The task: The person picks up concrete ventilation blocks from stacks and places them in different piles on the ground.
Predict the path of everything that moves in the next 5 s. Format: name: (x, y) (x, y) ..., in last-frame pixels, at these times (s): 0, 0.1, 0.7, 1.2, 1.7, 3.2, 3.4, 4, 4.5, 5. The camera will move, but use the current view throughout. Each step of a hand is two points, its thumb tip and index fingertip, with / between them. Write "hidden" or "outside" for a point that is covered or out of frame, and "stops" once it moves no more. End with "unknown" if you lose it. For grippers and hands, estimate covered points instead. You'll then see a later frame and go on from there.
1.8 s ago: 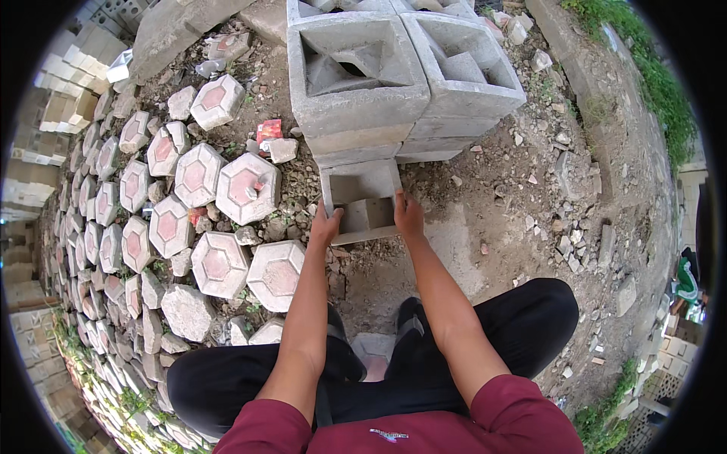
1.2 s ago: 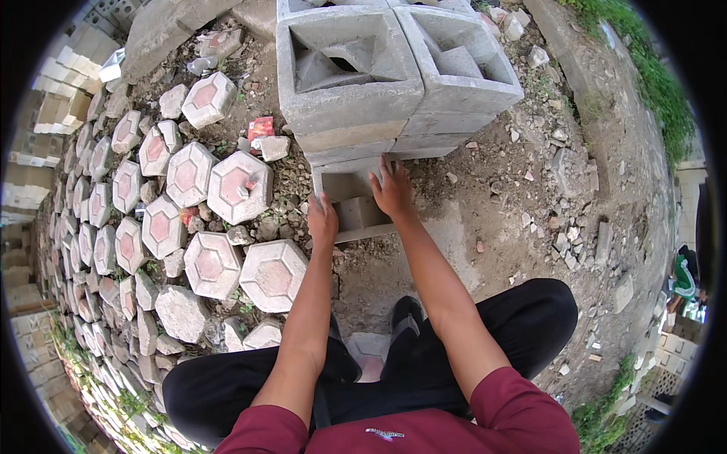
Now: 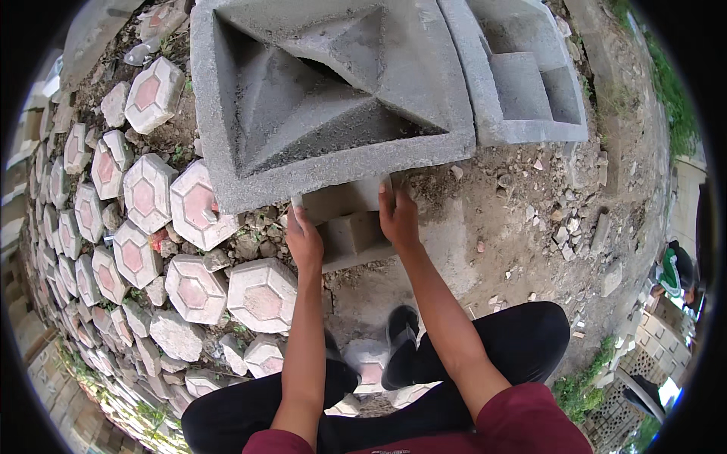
left hand: (303, 209)/(303, 205) (302, 205)/(302, 199) (266, 437)/(260, 401) unknown
right hand: (386, 192)/(391, 187) (385, 190)/(391, 187) (555, 379)/(559, 347) unknown

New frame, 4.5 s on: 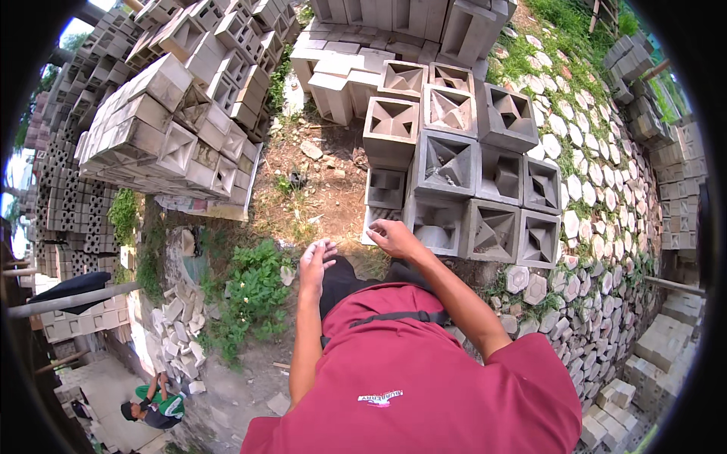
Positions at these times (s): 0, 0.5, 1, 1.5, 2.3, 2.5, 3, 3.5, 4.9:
gray concrete ventilation block: (385, 187) (385, 187) (385, 187) (384, 190) (331, 180) (317, 192) (330, 247) (369, 345) (471, 438)
left hand: (320, 243)/(328, 241) (322, 195)/(329, 199) (339, 174)/(343, 176) (347, 197)/(351, 200) (312, 189)/(316, 198) (324, 176)/(334, 188) (342, 189)/(351, 215) (401, 322)/(395, 327) (505, 439)/(492, 432)
right hand: (370, 233)/(372, 230) (368, 205)/(377, 204) (367, 190)/(384, 182) (369, 184)/(378, 185) (331, 184)/(337, 183) (313, 182)/(321, 179) (367, 305)/(372, 277) (371, 396)/(377, 374) outside/(453, 441)

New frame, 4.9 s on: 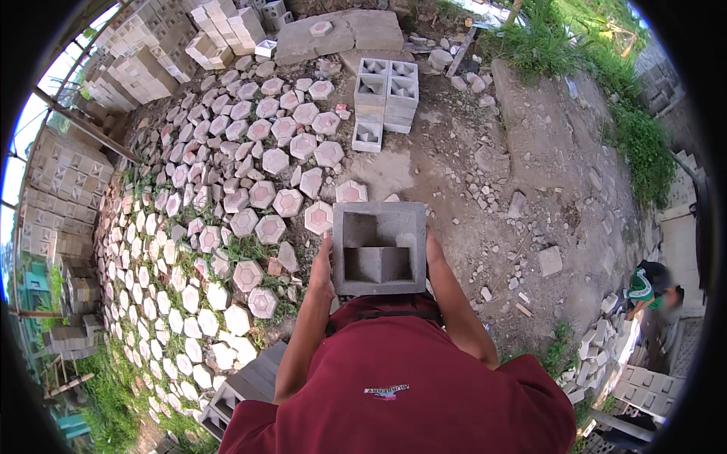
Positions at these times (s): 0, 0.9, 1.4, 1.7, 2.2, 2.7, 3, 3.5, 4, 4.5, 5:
gray concrete ventilation block: (379, 249) (362, 120) (360, 136) (365, 143) (369, 140) (368, 140) (369, 141) (375, 144) (368, 143) stops
left hand: (327, 234)/(345, 239) (330, 106)/(340, 114) (342, 126)/(346, 129) (349, 137)/(354, 139) (354, 133)/(358, 136) (353, 131)/(358, 133) (354, 129)/(359, 132) (360, 128)/(367, 132) (350, 118)/(353, 124) (344, 64)/(349, 69) (376, 50)/(376, 60)
right hand: (426, 221)/(406, 224) (398, 106)/(383, 111) (386, 122)/(379, 127) (387, 125)/(381, 129) (390, 126)/(386, 130) (389, 126)/(387, 131) (392, 128)/(392, 134) (396, 129)/(398, 137) (381, 118)/(380, 121) (391, 90)/(392, 100) (391, 90)/(386, 94)

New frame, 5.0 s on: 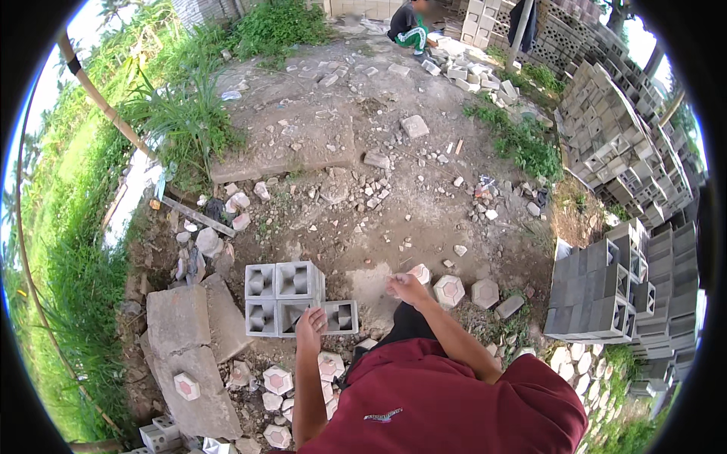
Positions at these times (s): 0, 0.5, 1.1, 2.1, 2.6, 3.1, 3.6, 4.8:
gray concrete ventilation block: hidden hidden hidden (582, 261) (582, 261) (582, 261) (582, 260) (610, 210)
left hand: (306, 310)/(318, 309) (419, 242)/(424, 248) (498, 221)/(496, 230) (563, 171)/(561, 178) (604, 173)/(603, 179) (611, 198)/(609, 202) (589, 235)/(586, 236) (607, 213)/(603, 222)
right hand: (388, 279)/(388, 286) (454, 249)/(454, 255) (524, 253)/(518, 258) (579, 193)/(575, 197) (609, 188)/(606, 192) (612, 210)/(609, 213) (584, 245)/(584, 252) (631, 215)/(625, 209)

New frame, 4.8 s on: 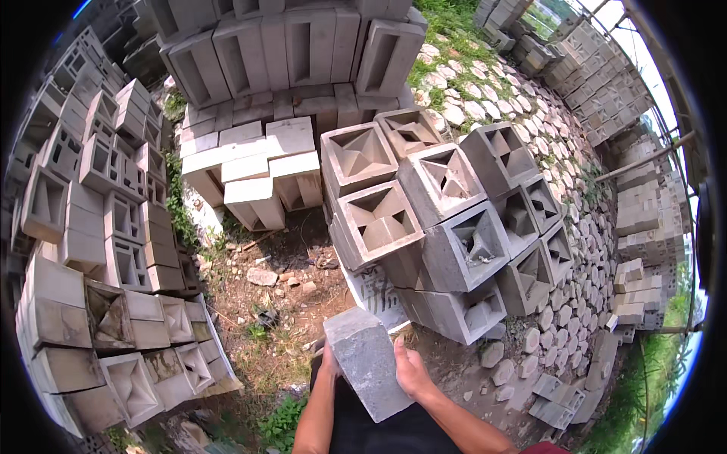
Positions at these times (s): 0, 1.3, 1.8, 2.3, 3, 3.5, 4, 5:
gray concrete ventilation block: (369, 363) (506, 441) (540, 434) (571, 420) (590, 411) (598, 407) (588, 400) (548, 390)
left hand: (322, 329)/(347, 326) (535, 417)/(527, 423) (569, 410)/(560, 418) (596, 399)/(588, 409) (607, 391)/(601, 398) (612, 390)/(606, 397) (598, 388)/(595, 392) (559, 380)/(555, 383)
right hand: (399, 339)/(390, 362) outside outside/(538, 450) (568, 448)/(563, 435) (590, 431)/(587, 422) (597, 426)/(597, 418) (584, 417)/(585, 410) (547, 405)/(545, 401)

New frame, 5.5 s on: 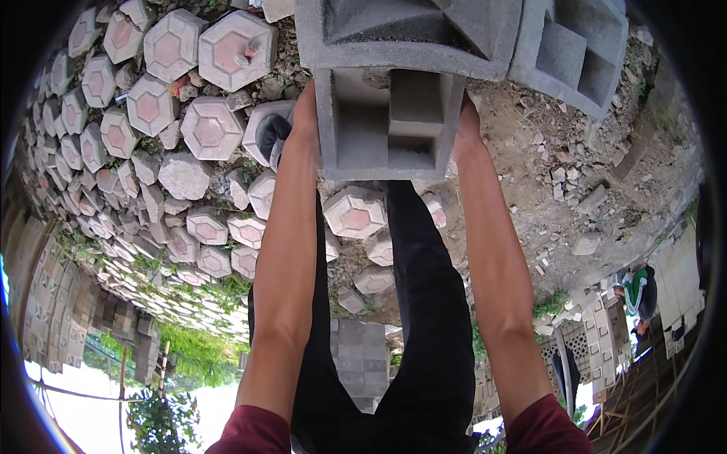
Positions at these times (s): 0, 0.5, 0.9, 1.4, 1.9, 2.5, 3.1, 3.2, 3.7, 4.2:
left hand: (317, 79)/(343, 78) (313, 81)/(338, 80) (310, 75)/(334, 75) (350, 286)/(387, 244) unknown
right hand: (454, 85)/(434, 82) (454, 76)/(434, 81) (459, 82)/(439, 92) (560, 245)/(540, 234) (593, 431)/(574, 416) outside (456, 452)/(452, 446) (446, 450)/(442, 443) (432, 420)/(429, 413) (453, 414)/(452, 408)

